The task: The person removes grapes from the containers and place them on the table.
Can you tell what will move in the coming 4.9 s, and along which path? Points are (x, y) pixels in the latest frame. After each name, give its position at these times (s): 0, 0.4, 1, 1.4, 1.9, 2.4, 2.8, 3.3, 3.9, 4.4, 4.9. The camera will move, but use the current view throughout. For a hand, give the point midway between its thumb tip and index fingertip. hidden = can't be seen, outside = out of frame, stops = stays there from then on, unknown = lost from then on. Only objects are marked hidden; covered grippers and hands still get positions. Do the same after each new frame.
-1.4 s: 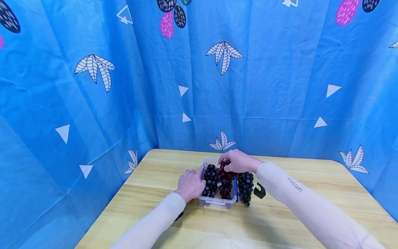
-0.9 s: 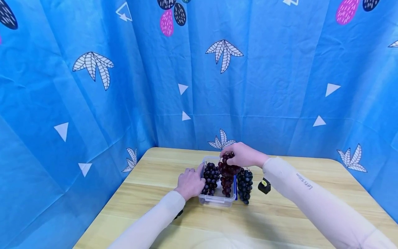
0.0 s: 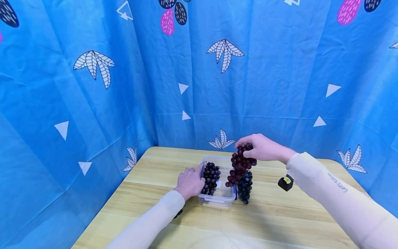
red grape bunch: (241, 164) (252, 163) (270, 174) (276, 180) (278, 186) (275, 182) (271, 180) (267, 177) (264, 176) stops
right hand: (237, 151) (248, 152) (264, 160) (270, 168) (272, 173) (269, 167) (266, 165) (261, 160) stops

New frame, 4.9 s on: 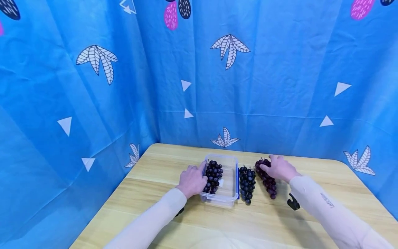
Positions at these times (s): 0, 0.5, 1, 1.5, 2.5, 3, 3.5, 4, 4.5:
red grape bunch: (266, 177) (268, 178) (267, 178) (269, 176) (271, 185) (270, 185) (269, 186) (263, 178) (263, 178)
right hand: (263, 161) (263, 168) (263, 169) (265, 171) (266, 177) (266, 175) (266, 174) (261, 165) (247, 161)

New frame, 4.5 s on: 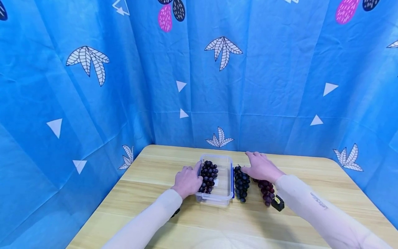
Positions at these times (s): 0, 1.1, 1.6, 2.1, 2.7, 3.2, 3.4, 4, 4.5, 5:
right hand: (242, 160) (211, 159) (206, 162) (202, 167) (202, 167) (202, 173) (202, 173) (203, 171) (204, 168) (206, 164)

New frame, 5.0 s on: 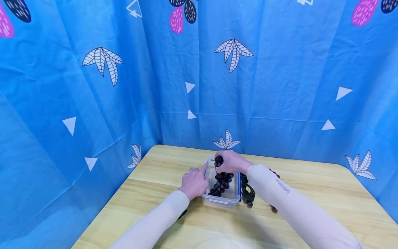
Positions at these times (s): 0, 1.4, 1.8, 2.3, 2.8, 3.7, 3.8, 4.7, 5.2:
dark purple grape bunch: (223, 176) (246, 162) (261, 164) (282, 170) (300, 179) (315, 196) (315, 199) (306, 194) (301, 190)
right hand: (213, 165) (238, 150) (252, 150) (272, 155) (289, 165) (301, 184) (301, 186) (293, 180) (289, 176)

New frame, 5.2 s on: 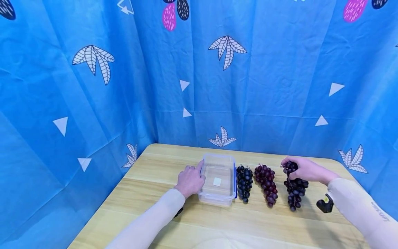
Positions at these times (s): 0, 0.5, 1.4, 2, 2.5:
right hand: (283, 172) (281, 167) (277, 166) (281, 164) (287, 169)

